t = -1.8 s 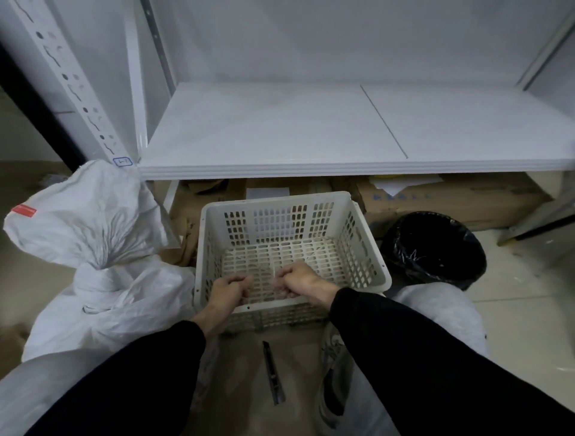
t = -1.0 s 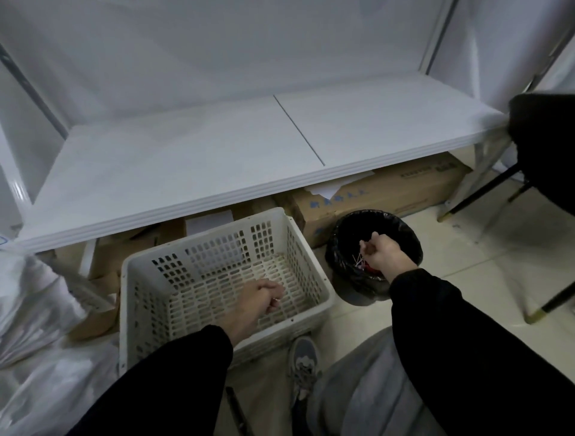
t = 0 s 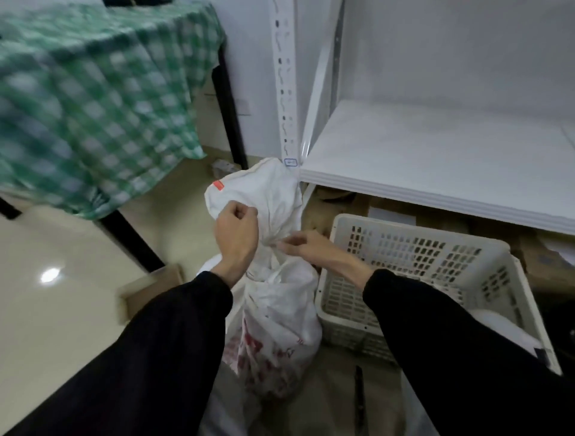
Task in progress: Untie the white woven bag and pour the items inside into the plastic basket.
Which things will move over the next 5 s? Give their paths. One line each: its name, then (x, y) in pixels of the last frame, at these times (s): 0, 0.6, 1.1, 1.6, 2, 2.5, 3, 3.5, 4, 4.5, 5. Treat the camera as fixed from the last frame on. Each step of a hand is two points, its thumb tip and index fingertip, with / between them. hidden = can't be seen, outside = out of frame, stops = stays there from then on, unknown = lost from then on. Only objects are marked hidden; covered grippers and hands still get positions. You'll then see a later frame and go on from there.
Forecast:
white woven bag with red print: (268, 292) (254, 298) (273, 288) (318, 300) (321, 301) (327, 285) (332, 288) (331, 271) (334, 267) (351, 279) (346, 297)
left hand: (251, 213)/(251, 218) (259, 236)/(262, 243) (290, 258)/(281, 230) (353, 293)/(342, 263) (363, 264)/(348, 267) (365, 265)/(357, 253) (364, 260)/(337, 246) (344, 232)/(327, 238) (306, 202)/(309, 221) (328, 227)/(317, 239) (355, 255)/(335, 260)
right hand: (277, 247)/(280, 246) (250, 265)/(254, 257) (305, 205)/(292, 241) (387, 258)/(379, 255) (389, 239)/(373, 248) (370, 214)/(355, 218) (352, 211)/(356, 213) (356, 208)/(353, 211) (403, 264)/(400, 251) (416, 286)/(422, 288) (379, 298)/(375, 283)

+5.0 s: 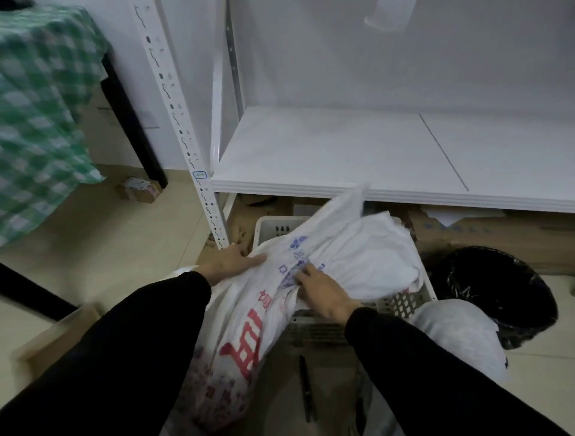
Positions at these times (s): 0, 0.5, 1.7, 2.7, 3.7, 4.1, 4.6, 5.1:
white woven bag with red print: (268, 297) (230, 324) (226, 310) (246, 302) (296, 312) (295, 302) (263, 284) (287, 284)
left hand: (269, 256)/(253, 264) (194, 283)/(185, 294) (229, 226)/(224, 234) (245, 245)/(233, 226) (323, 203)/(311, 200) (330, 187)/(325, 191) (268, 197)/(232, 188) (271, 177)/(256, 191)
right hand: (298, 290)/(293, 277) (292, 284)/(294, 279) (229, 301)/(238, 325) (318, 191)/(311, 203) (281, 245)/(295, 232) (311, 228)/(310, 232) (344, 189)/(339, 201) (312, 172)/(331, 118)

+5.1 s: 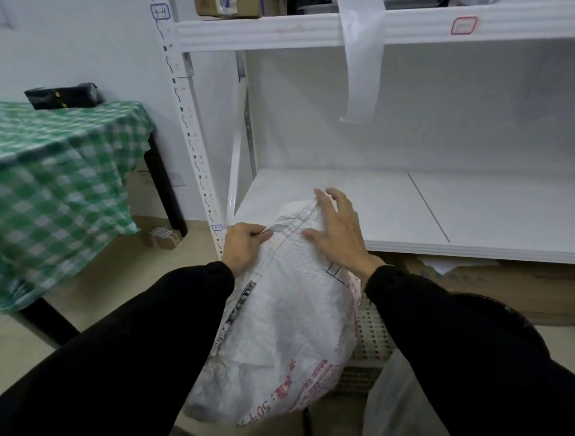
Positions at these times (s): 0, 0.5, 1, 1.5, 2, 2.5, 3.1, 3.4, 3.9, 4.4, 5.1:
white woven bag with red print: (283, 319) (318, 298) (366, 297) (347, 273) (355, 242) (358, 229) (349, 273) (348, 269) (360, 272) (346, 265) (336, 267)
left hand: (273, 233)/(261, 243) (323, 204)/(323, 203) (335, 325)/(312, 293) (271, 236)/(260, 234) (288, 141)/(292, 138) (298, 95)/(300, 88) (331, 143)/(337, 138) (322, 179)/(313, 156) (369, 193)/(346, 190) (334, 164)/(324, 173) (306, 207)/(301, 203)
right hand: (303, 229)/(317, 190) (349, 202)/(354, 215) (398, 183)/(399, 196) (390, 181)/(396, 195) (433, 132)/(432, 151) (436, 92)/(432, 113) (328, 173)/(332, 162) (346, 155)/(347, 161) (336, 141)/(331, 147) (344, 222)/(400, 189) (365, 175)/(364, 183)

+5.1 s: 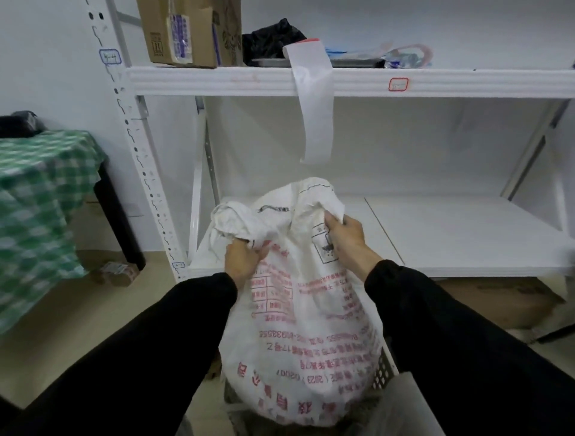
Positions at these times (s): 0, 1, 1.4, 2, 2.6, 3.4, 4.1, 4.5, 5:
white woven bag with red print: (301, 306) (307, 293) (307, 284) (299, 269) (296, 250) (294, 232) (304, 244) (297, 239) (296, 223)
left hand: (269, 247)/(264, 243) (298, 230)/(288, 220) (287, 212)/(286, 207) (252, 205)/(247, 214) (255, 167)/(254, 174) (266, 139)/(266, 142) (301, 168)/(293, 158) (299, 160)/(299, 149) (251, 189)/(243, 190)
right hand: (323, 214)/(323, 222) (301, 211)/(301, 217) (307, 249)/(311, 247) (322, 204)/(317, 209) (329, 173)/(326, 187) (319, 143)/(316, 158) (305, 167)/(299, 159) (298, 199)/(306, 187) (321, 174)/(325, 174)

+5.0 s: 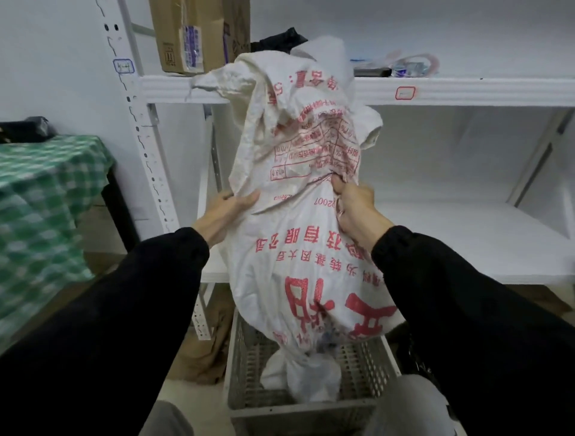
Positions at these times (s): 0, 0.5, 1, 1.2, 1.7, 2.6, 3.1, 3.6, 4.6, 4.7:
white woven bag with red print: (304, 229) (299, 230) (303, 223) (309, 215) (316, 215) (318, 218) (323, 211) (326, 227) (333, 231) (327, 236)
left hand: (260, 195)/(252, 196) (261, 143)/(262, 156) (244, 141)/(246, 148) (249, 129)/(249, 139) (268, 125)/(270, 136) (261, 168)/(259, 182) (278, 157)/(283, 167) (310, 188)/(326, 169) (322, 209)/(303, 185) (314, 208)/(298, 194)
right hand: (330, 181)/(333, 181) (332, 173)/(329, 177) (343, 154)/(340, 162) (352, 141)/(350, 144) (360, 135)/(354, 136) (367, 151)/(360, 153) (364, 138)/(362, 135) (325, 148)/(328, 136) (358, 161)/(366, 150) (338, 162)/(342, 155)

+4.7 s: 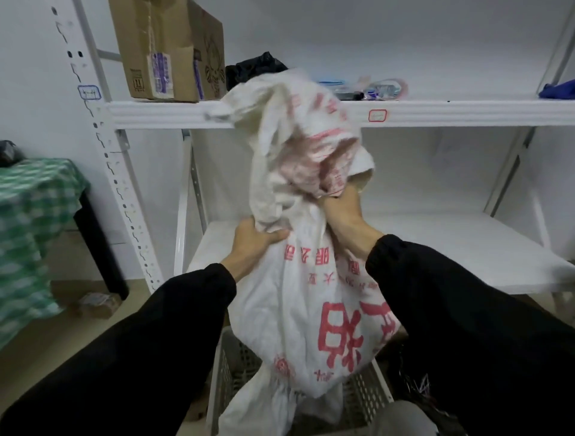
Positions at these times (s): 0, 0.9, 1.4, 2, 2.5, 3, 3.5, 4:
white woven bag with red print: (305, 261) (305, 249) (309, 267) (301, 267) (305, 272) (313, 237) (307, 257) (311, 260)
left hand: (291, 232)/(276, 218) (286, 189)/(279, 185) (301, 210)/(288, 197) (303, 214)/(295, 206) (302, 238)/(295, 232) (302, 206)/(299, 194) (291, 225)/(282, 215) (275, 230)/(269, 217)
right hand: (313, 186)/(317, 179) (319, 158)/(316, 147) (288, 200)/(290, 184) (336, 228)/(332, 237) (346, 222)/(340, 224) (361, 187)/(354, 185) (336, 205)/(324, 204) (345, 204)/(344, 211)

